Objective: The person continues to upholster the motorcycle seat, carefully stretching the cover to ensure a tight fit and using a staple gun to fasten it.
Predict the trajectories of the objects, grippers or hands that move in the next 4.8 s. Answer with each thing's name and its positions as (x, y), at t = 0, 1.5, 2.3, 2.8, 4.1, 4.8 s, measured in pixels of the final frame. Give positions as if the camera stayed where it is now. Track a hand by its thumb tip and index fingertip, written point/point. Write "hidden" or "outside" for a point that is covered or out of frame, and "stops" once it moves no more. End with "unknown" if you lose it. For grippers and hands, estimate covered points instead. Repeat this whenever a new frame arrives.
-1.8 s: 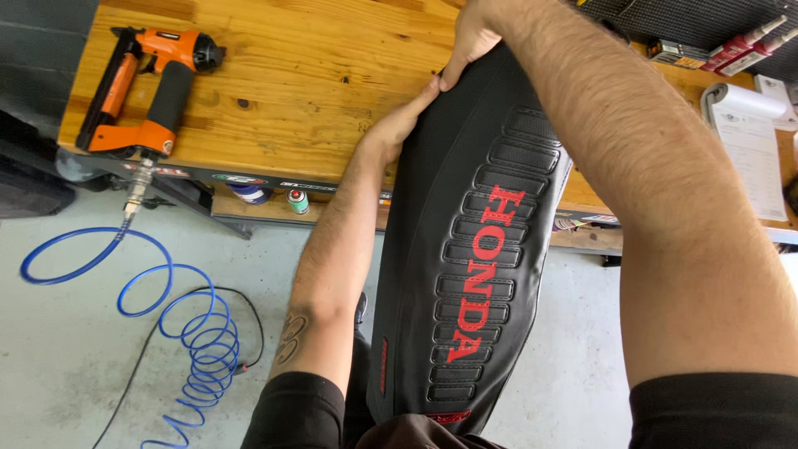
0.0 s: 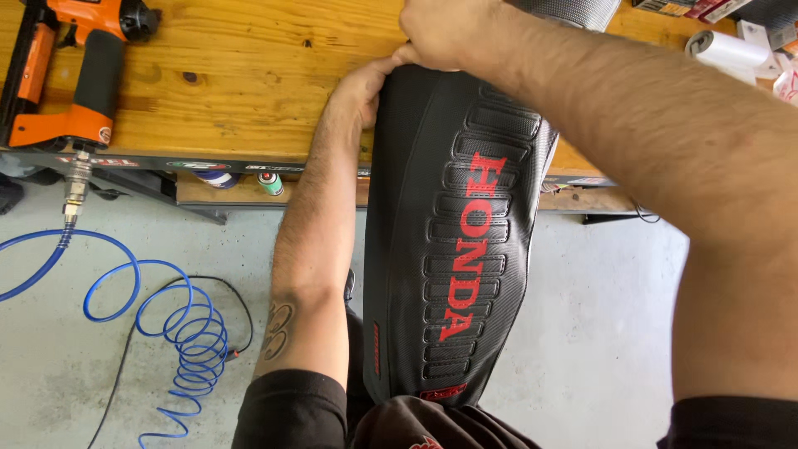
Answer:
black Honda motorcycle seat with cover: (468, 200) (446, 194) (443, 199) (446, 178) (441, 186) (465, 214)
left hand: (418, 59)/(428, 66) (394, 69)/(409, 78) (397, 94)/(406, 94) (405, 67)/(418, 59) (411, 70)/(411, 70) (428, 59)/(432, 65)
right hand: (391, 72)/(433, 39) (383, 61)/(389, 72) (380, 79)/(386, 84) (390, 32)/(386, 38) (392, 39)/(362, 34) (498, 378)/(475, 379)

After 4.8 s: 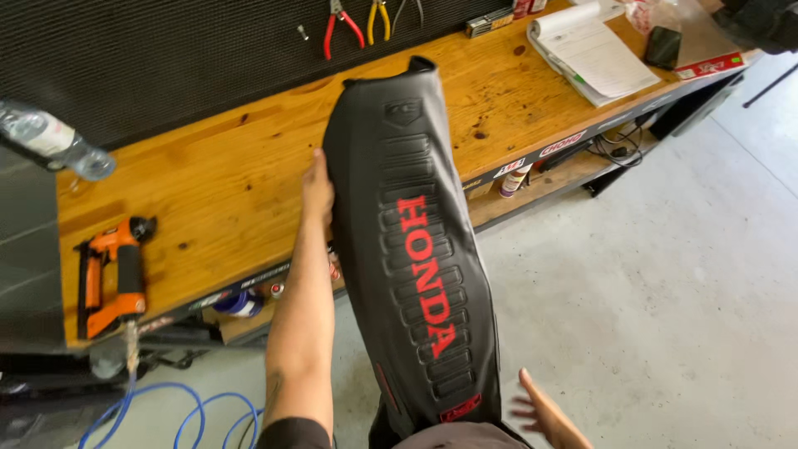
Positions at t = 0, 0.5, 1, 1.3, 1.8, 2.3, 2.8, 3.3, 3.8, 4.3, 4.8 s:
black Honda motorcycle seat with cover: (411, 243) (427, 265) (363, 261) (325, 250) (329, 270) (331, 274) (330, 264) (333, 259) (333, 257) (332, 253) (329, 250)
left hand: (319, 157)/(334, 158) (350, 157)/(350, 167) (171, 174)/(215, 162) (135, 153)/(181, 137) (205, 168)/(241, 171) (207, 174)/(237, 180) (200, 179)/(232, 184) (206, 177)/(237, 183) (205, 178)/(240, 183) (202, 183)/(237, 189) (206, 190)/(238, 189)
right hand: (523, 370)/(514, 383) (483, 393)/(465, 386) (450, 393)/(451, 374) (416, 391)/(423, 376) (426, 379)/(419, 374) (355, 170)/(366, 168) (352, 158)/(356, 159) (371, 137)/(370, 155) (355, 133)/(363, 145) (356, 125)/(361, 142) (371, 113)/(366, 138)

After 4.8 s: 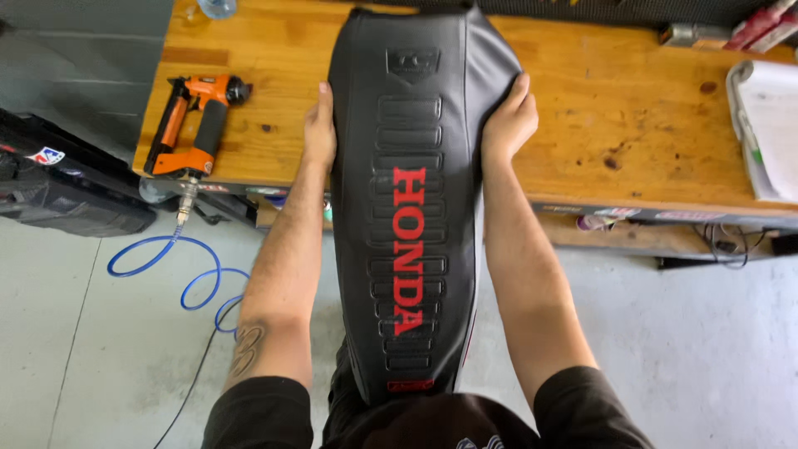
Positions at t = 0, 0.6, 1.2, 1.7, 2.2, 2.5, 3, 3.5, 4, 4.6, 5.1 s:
black Honda motorcycle seat with cover: (409, 202) (410, 202) (415, 194) (413, 198) (413, 202) (412, 207) (474, 231) (499, 243) (472, 232) (439, 220) (432, 206)
left hand: (326, 85)/(352, 97) (325, 87)/(348, 108) (327, 87)/(354, 91) (328, 83)/(362, 100) (329, 87)/(363, 103) (334, 93)/(346, 96) (429, 96)/(439, 94) (478, 100)/(481, 90) (433, 93)/(445, 94) (385, 92)/(394, 102) (387, 76)/(392, 96)
right hand: (531, 80)/(505, 104) (487, 111)/(487, 133) (497, 89)/(501, 122) (497, 83)/(497, 113) (495, 87)/(487, 112) (497, 95)/(498, 127) (597, 135)/(570, 150) (649, 158)/(619, 182) (604, 130)/(581, 158) (541, 120)/(529, 141) (513, 202)/(499, 210)

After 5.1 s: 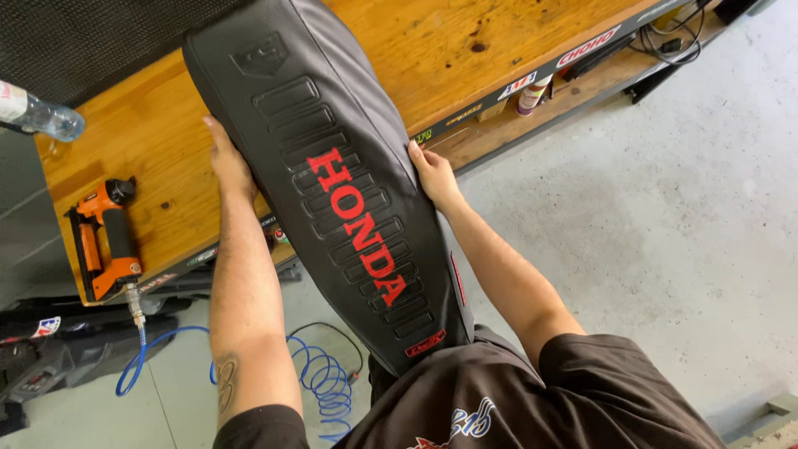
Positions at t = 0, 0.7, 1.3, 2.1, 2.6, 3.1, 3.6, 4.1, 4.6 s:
black Honda motorcycle seat with cover: (339, 190) (337, 181) (362, 173) outside (338, 95) (338, 106) (329, 120) (309, 120) (312, 110)
orange pneumatic staple gun: (105, 238) (105, 238) (105, 238) (105, 238) (105, 238) (105, 238) (93, 248) (163, 252) (469, 295)
left hand: (207, 107)/(241, 117) (215, 121)/(242, 110) (236, 99)/(264, 96) (232, 23)/(207, 41) (531, 191)/(496, 150) (514, 154)/(506, 123) (464, 179)/(465, 189) (471, 181)/(472, 184) (479, 200)/(475, 184)
right hand: (408, 142)/(408, 155) (419, 142)/(408, 164) (471, 291)/(460, 264) (466, 195)/(413, 170) (355, 137)/(348, 142) (315, 230)/(322, 234) (64, 280)/(106, 238) (150, 285)/(154, 255) (462, 319)/(459, 300)

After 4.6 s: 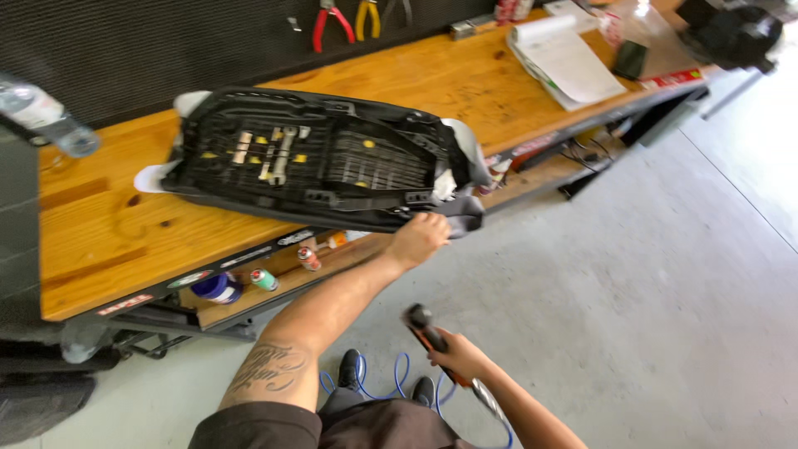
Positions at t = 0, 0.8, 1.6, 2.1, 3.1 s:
black Honda motorcycle seat with cover: (318, 160) (329, 166) (331, 166) (331, 162) (353, 160)
orange pneumatic staple gun: (436, 344) (502, 289) (483, 266) (479, 264) (551, 365)
left hand: (451, 250)/(448, 235) (448, 263)/(437, 248) (435, 257)/(430, 256) (436, 252)/(437, 252) (437, 253)/(440, 234)
right hand: (431, 363)/(428, 346) (490, 267)/(498, 292) (468, 230)/(468, 261) (462, 236)/(467, 261) (546, 381)/(561, 394)

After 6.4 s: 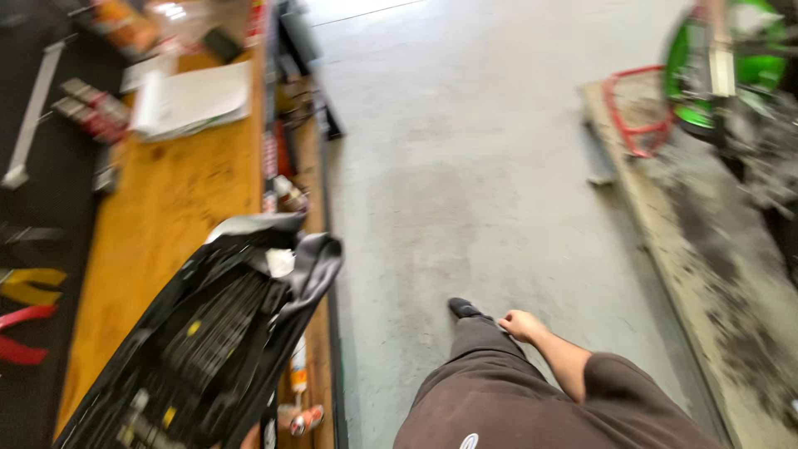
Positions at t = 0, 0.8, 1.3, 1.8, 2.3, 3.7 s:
black Honda motorcycle seat with cover: (199, 349) (263, 321) (182, 360) (291, 391) (287, 400) (262, 405)
left hand: (263, 417)/(228, 445) outside outside outside outside (161, 333)/(96, 347)
right hand: (493, 325)/(500, 329) (341, 302)/(315, 294) (300, 291)/(278, 271) (311, 325)/(309, 315) (303, 327)/(284, 307) (180, 334)/(202, 341)

